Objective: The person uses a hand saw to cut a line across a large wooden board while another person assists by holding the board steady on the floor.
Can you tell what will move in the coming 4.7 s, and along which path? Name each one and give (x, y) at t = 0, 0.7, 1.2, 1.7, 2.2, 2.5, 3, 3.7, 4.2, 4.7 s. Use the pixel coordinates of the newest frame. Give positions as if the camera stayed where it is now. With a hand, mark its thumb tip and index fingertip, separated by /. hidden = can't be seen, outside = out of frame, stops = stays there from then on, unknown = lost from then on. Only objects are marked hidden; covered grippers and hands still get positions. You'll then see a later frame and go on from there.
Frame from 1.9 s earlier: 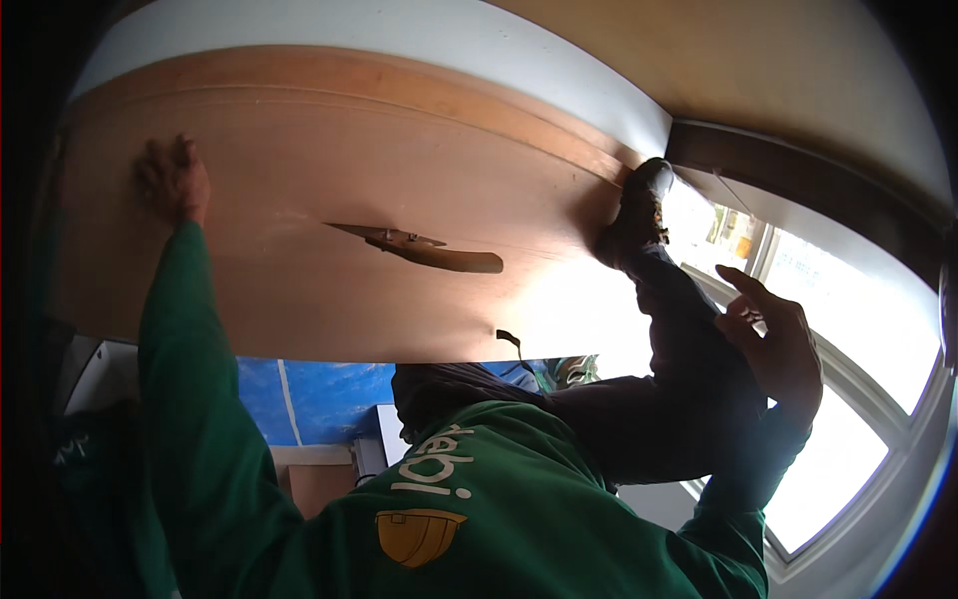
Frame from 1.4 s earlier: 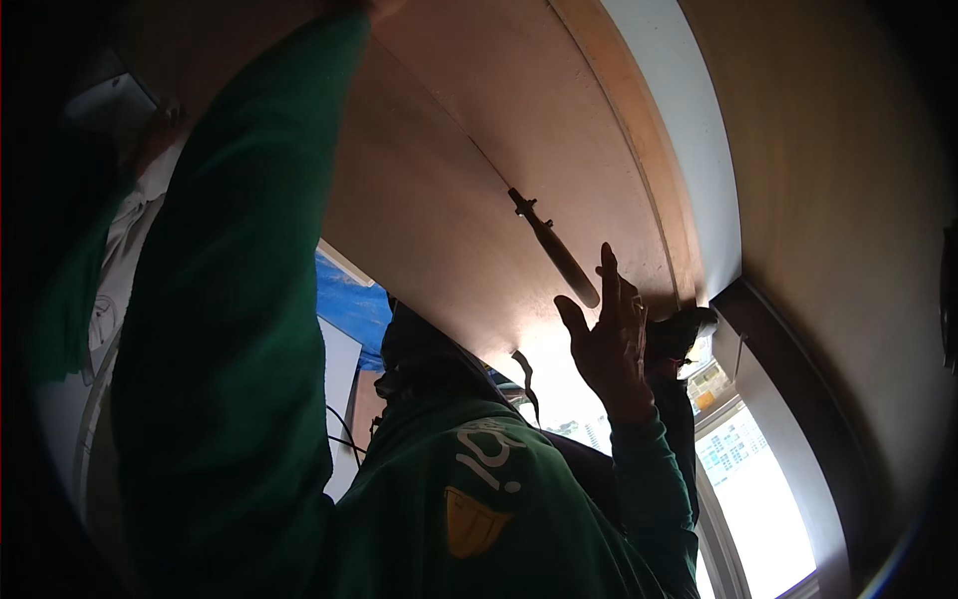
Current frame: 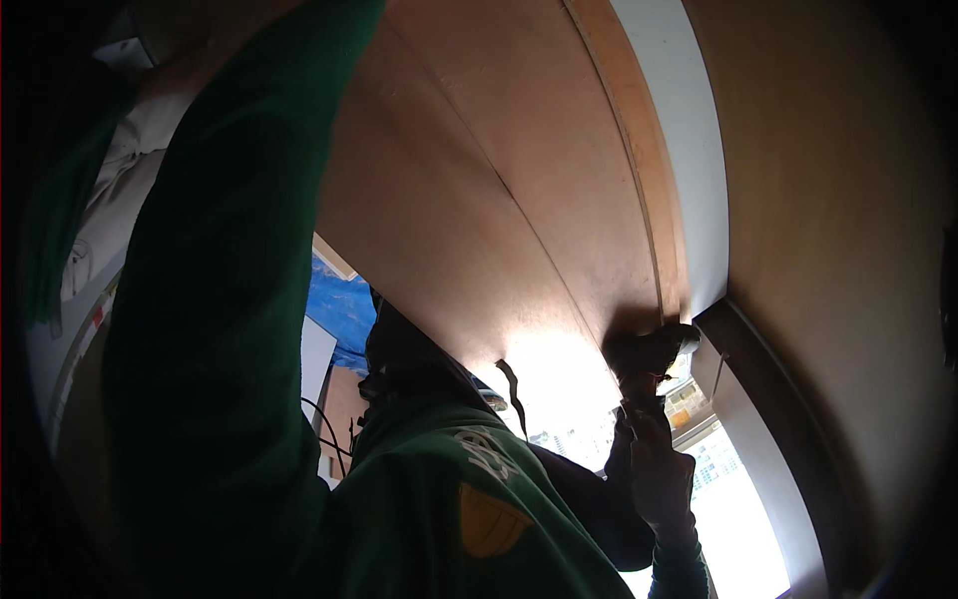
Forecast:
hand saw with wooden handle: (626, 407) (617, 400) (600, 340) (521, 207) (542, 216) (555, 251) stops
right hand: (631, 421)/(625, 389) (629, 419)/(628, 387) (604, 373)/(607, 344) (524, 232)/(534, 229) (532, 236)/(564, 218) (545, 404)/(588, 385) (490, 578)/(509, 541) (462, 426)/(473, 414) (528, 403)/(524, 392) (646, 365)/(643, 348)

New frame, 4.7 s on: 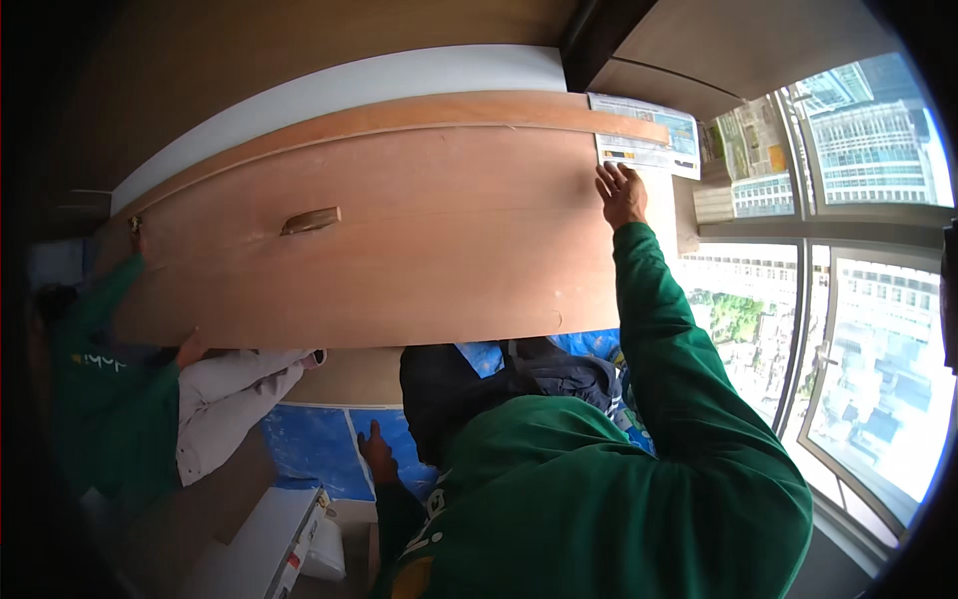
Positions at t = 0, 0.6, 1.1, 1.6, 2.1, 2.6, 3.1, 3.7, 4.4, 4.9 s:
hand saw with wooden handle: (307, 223) (307, 223) (307, 223) (307, 223) (307, 223) (293, 227) (291, 230) (293, 228) (293, 235) (400, 198)
large plywood board: (322, 243) (299, 238) (284, 240) (300, 243) (251, 240) stops
left hand: (374, 418)/(363, 429) (380, 330)/(396, 334) (400, 293)/(391, 296) (368, 317)/(381, 322) (289, 215)/(252, 221) (314, 195)/(258, 179) (310, 203)/(253, 184) (312, 204)/(256, 182) (312, 205)/(254, 184) (311, 196)/(257, 176)
right hand: (620, 169)/(607, 167) (503, 318)/(498, 315) (543, 281)/(544, 284) (546, 262)/(548, 271) (478, 258)/(485, 247) (309, 234)/(307, 214) (298, 237)/(309, 229) (296, 235)/(310, 228) (298, 238)/(313, 232) (448, 199)/(427, 188)

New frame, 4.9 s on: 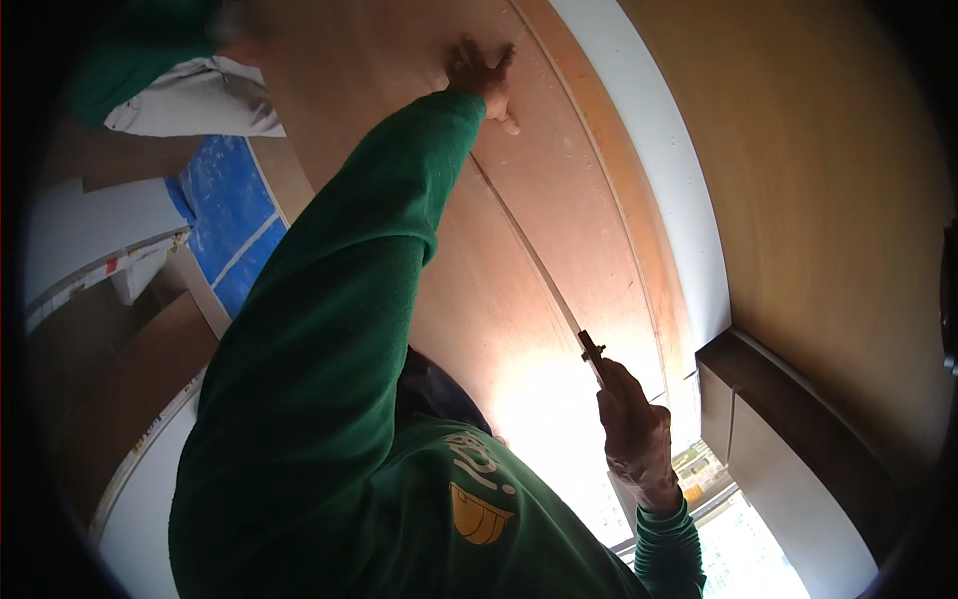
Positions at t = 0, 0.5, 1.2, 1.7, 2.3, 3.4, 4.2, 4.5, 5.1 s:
hand saw with wooden handle: (584, 341) (547, 278) (548, 280) (492, 184) (500, 176) (591, 380) (515, 227) (531, 257) (503, 215)
right hand: (601, 397)/(604, 370) (574, 345)/(574, 314) (562, 335)/(565, 311) (507, 229)/(514, 222) (518, 233)/(525, 224) (597, 413)/(597, 381) (534, 274)/(536, 257) (548, 310)/(550, 291) (523, 265)/(528, 253)

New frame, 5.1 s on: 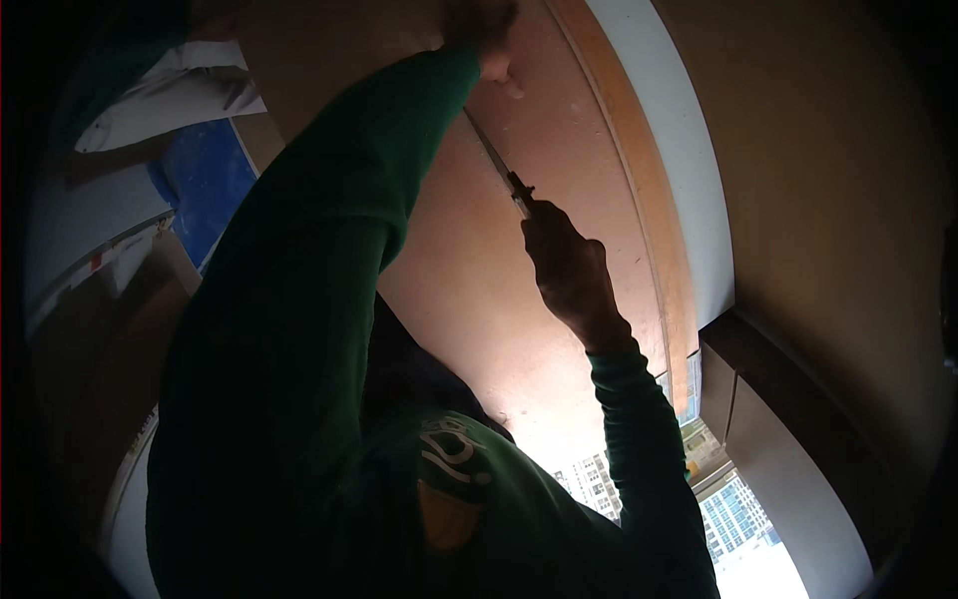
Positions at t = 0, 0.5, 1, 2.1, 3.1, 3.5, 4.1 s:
hand saw with wooden handle: (518, 189) (511, 149) (605, 359) (564, 274) (608, 357) (510, 155) (531, 219)
right hand: (536, 242)/(542, 230) (526, 215)/(536, 202) (615, 394)/(611, 360) (572, 323)/(578, 300) (616, 398)/(613, 365) (517, 199)/(520, 194) (555, 275)/(555, 248)

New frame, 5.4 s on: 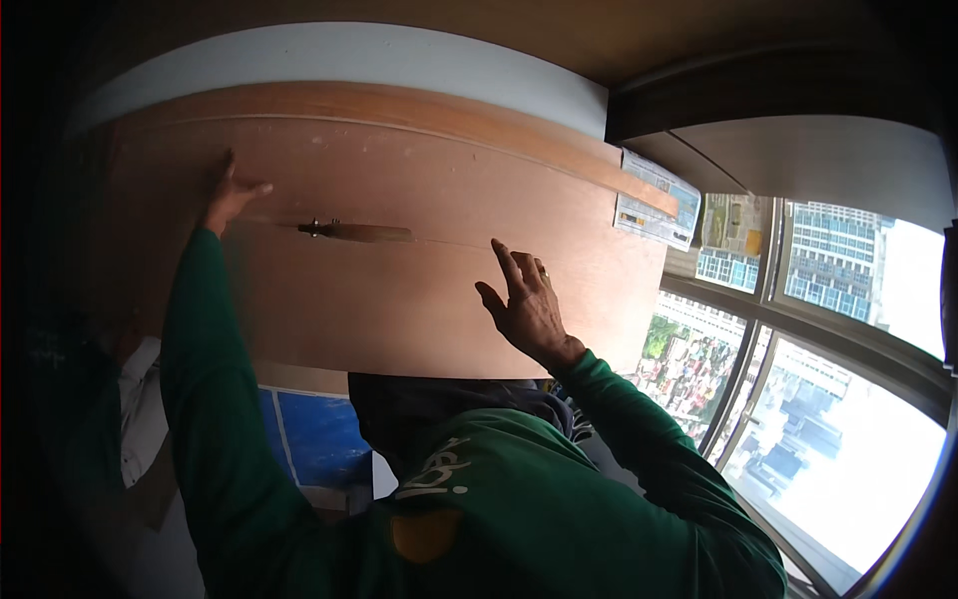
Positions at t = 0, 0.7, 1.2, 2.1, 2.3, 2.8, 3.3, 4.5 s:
large plywood board: (299, 240) (299, 240) (323, 221) (316, 236) (315, 253) (336, 260) (341, 241) (325, 254)
left hand: (264, 185)/(232, 156) (382, 422)/(367, 418) (340, 342)/(328, 339) (490, 349)/(488, 347) (523, 355)/(522, 353) (545, 356)/(543, 350) (515, 356)/(513, 353) (523, 353)/(521, 351)
right hand: (480, 292)/(494, 243) (615, 320)/(627, 319) (604, 314)/(625, 309) (628, 270)/(623, 275) (630, 276)/(622, 292) (633, 293)/(640, 310) (620, 290)/(608, 293) (640, 278)/(615, 279)

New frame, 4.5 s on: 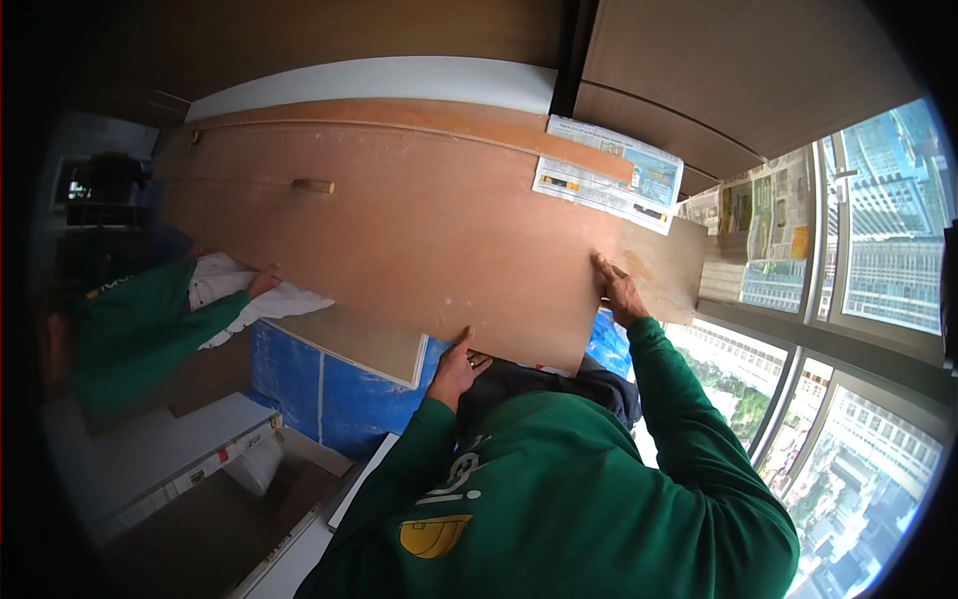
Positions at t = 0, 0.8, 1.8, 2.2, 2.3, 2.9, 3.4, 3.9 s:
large plywood board: (326, 213) (345, 195) (342, 200) (334, 212) (325, 210) (341, 202) (343, 196) (322, 209)
left hand: (469, 328)/(480, 333) (407, 327)/(419, 333) (422, 308)/(433, 312) (440, 334)/(449, 339) (432, 339)/(439, 343) (386, 293)/(397, 296) (390, 288)/(403, 289) (384, 315)/(397, 331)
right hand: (602, 259)/(593, 270) (588, 353)/(604, 321) (593, 323)/(597, 339) (585, 319)/(585, 329) (582, 319)/(581, 326) (603, 313)/(604, 326) (605, 337)/(618, 312) (597, 303)/(593, 320)

